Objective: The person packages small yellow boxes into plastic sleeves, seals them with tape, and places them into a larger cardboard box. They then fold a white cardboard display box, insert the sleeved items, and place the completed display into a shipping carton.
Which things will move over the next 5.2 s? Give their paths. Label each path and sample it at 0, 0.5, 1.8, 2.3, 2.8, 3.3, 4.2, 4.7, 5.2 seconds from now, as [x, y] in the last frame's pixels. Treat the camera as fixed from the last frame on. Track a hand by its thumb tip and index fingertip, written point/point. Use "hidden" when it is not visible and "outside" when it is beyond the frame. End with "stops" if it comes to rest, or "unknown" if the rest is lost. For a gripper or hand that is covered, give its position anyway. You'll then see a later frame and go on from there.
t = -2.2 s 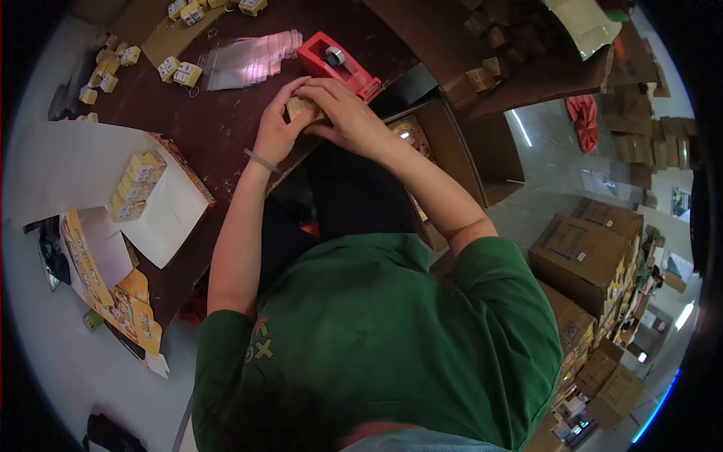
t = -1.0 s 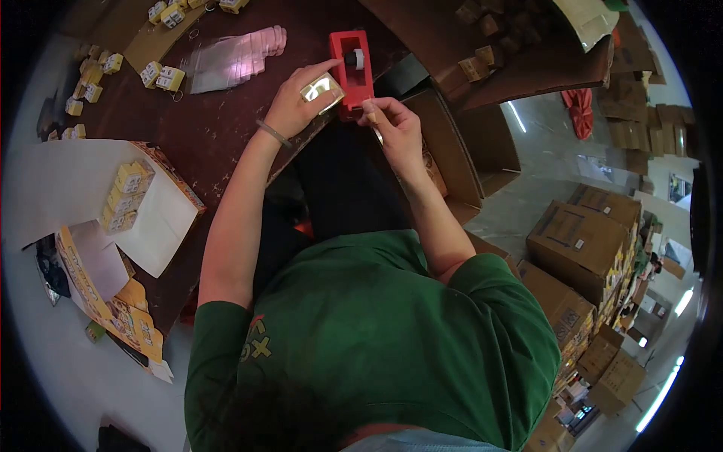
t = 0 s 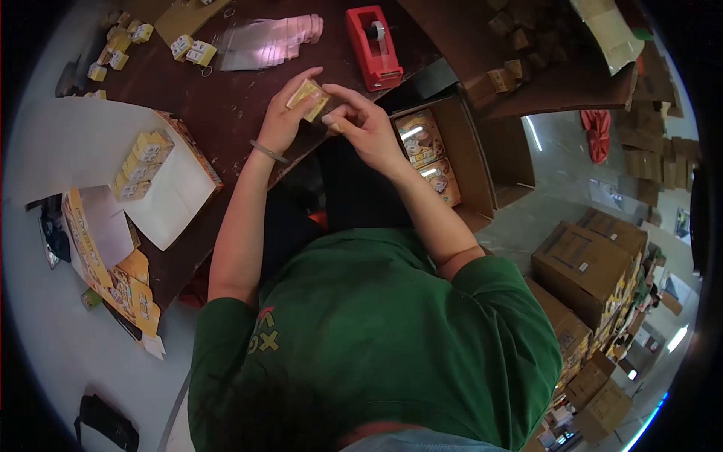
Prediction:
sleeved yellow toy pack: [308, 99] [276, 116] [160, 128] stops
clear plastic sleeve: hidden hidden [255, 60] [286, 179] [298, 210] [295, 225] [301, 220] [298, 211] [296, 168]
left hand: [316, 97]/[321, 73] [248, 104]/[266, 92] [243, 173]/[234, 154] [280, 198]/[306, 145] [284, 210]/[305, 180] [303, 219]/[313, 208] [315, 235]/[312, 194] [307, 209]/[292, 177] [284, 180]/[264, 145]
right hand: [330, 118]/[324, 98] [296, 149]/[285, 114] [263, 37]/[274, 31] [291, 157]/[288, 139] [306, 221]/[298, 214] [387, 57]/[393, 56] [304, 216]/[289, 203] [304, 203]/[291, 192] [300, 185]/[290, 126]

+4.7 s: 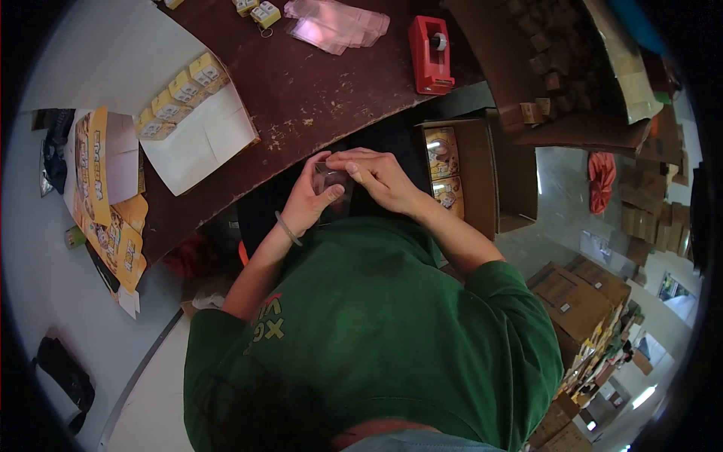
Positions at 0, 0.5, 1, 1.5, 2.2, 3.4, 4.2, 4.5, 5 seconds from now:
clear plastic sleeve: [332, 185] [345, 141] [369, 144] [369, 172] [322, 205] [283, 126] [288, 140] [295, 137] [295, 137]
small yellow printed box: hidden [548, 115] [535, 108] [365, 99] [327, 157] [306, 113] [293, 133] [297, 130] [299, 131]
left hand: [341, 185]/[328, 153] [331, 149]/[315, 113] [327, 118]/[348, 121] [342, 121]/[366, 106] [317, 161]/[339, 142] [236, 137]/[248, 108] [241, 161]/[236, 119] [271, 143]/[263, 113] [258, 153]/[256, 113]
right hand: [343, 176]/[333, 164] [345, 158]/[353, 100] [508, 91]/[521, 85] [367, 134]/[372, 97] [346, 143]/[319, 118] [330, 145]/[338, 91] [326, 160]/[329, 108] [330, 153]/[330, 109] [335, 154]/[338, 107]

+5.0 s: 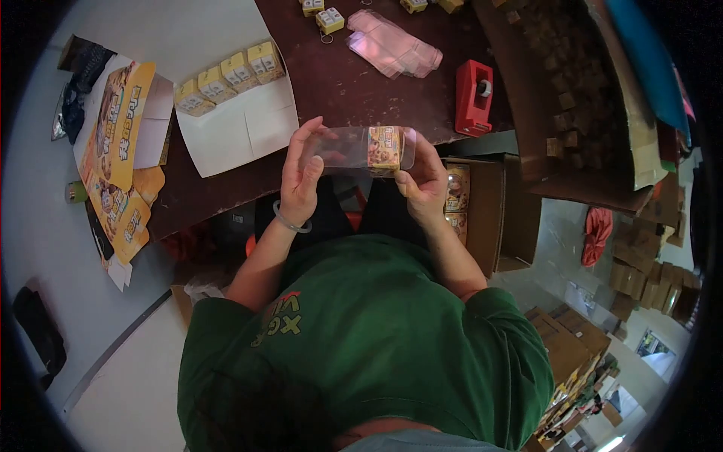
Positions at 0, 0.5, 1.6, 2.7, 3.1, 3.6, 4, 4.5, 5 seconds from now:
clear plastic sleeve: [355, 150] [351, 151] [357, 123] [346, 134] [352, 138] [346, 133] [351, 143] [377, 128] [449, 128]
small yellow printed box: [384, 149] [337, 151] [351, 124] hidden hidden hidden hidden hidden hidden
yellow keychain cube: [330, 20] [330, 20] [346, 61] [346, 130] [351, 136] [346, 130] [349, 143] [374, 126] [444, 122]
left hand: [318, 157]/[318, 117] [328, 163]/[313, 119] [355, 141]/[337, 115] [352, 153]/[339, 125] [352, 153]/[342, 118] [345, 133]/[350, 111] [355, 152]/[349, 121] [379, 134]/[365, 96] [458, 130]/[460, 120]
right hand: [389, 175]/[399, 132] [384, 181]/[362, 157] [342, 72]/[355, 42] [345, 148]/[332, 117] [353, 121]/[348, 114] [352, 139]/[348, 115] [349, 129]/[354, 118] [379, 144]/[374, 106] [482, 117]/[479, 119]

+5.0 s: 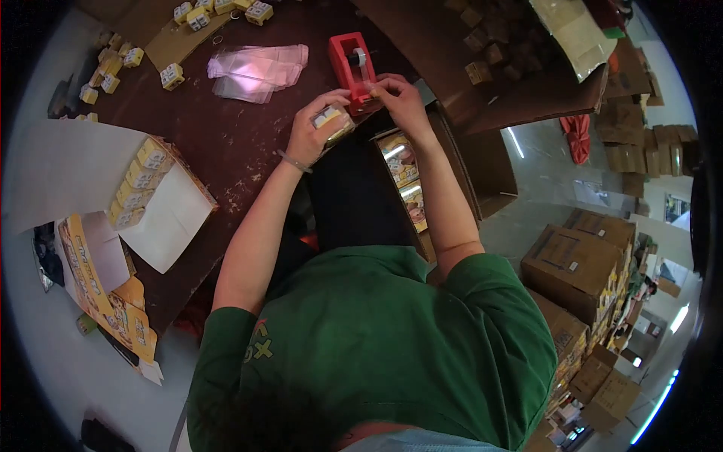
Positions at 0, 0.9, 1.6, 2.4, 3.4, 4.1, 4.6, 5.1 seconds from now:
clear plastic sleeve: [333, 122] [311, 123] [300, 137] [341, 114] [288, 155] [138, 229] stops
small yellow printed box: hidden [319, 127] [318, 131] hidden [297, 164] hidden hidden hidden
yellow keychain cube: [328, 119] [303, 117] [286, 144] [335, 109] [275, 148] [133, 229] stops
clear plastic sleeve: hidden hidden hidden hidden hidden hidden [220, 156] [272, 224]
left hand: [342, 119]/[342, 107] [317, 111]/[318, 100] [256, 126]/[278, 110] [352, 109]/[357, 91] [249, 139]/[281, 132] [196, 242]/[190, 241] [219, 189]/[217, 155] [266, 223]/[288, 195]
right hand: [369, 88]/[370, 91] [364, 125]/[363, 127] [311, 146]/[318, 118] [374, 115]/[371, 118] [301, 182]/[285, 155] [170, 149]/[165, 131] [227, 132]/[233, 134] [275, 195]/[273, 185]

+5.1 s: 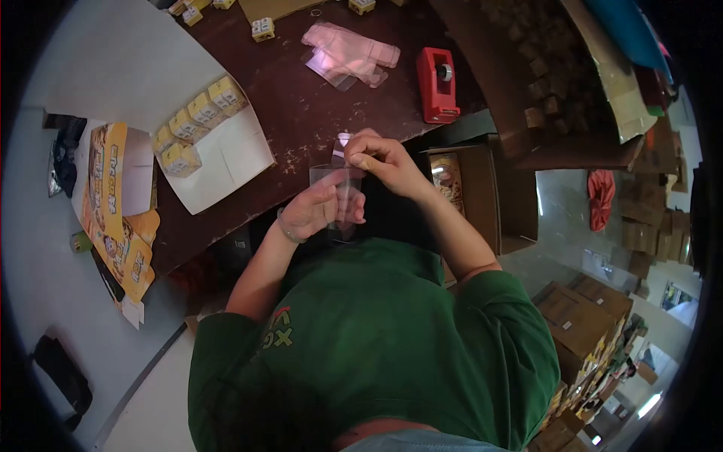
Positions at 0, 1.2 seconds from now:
clear plastic sleeve: [337, 192] [332, 213]
left hand: [332, 188]/[356, 171] [339, 230]/[334, 185]
right hand: [351, 165]/[351, 155] [338, 213]/[329, 198]

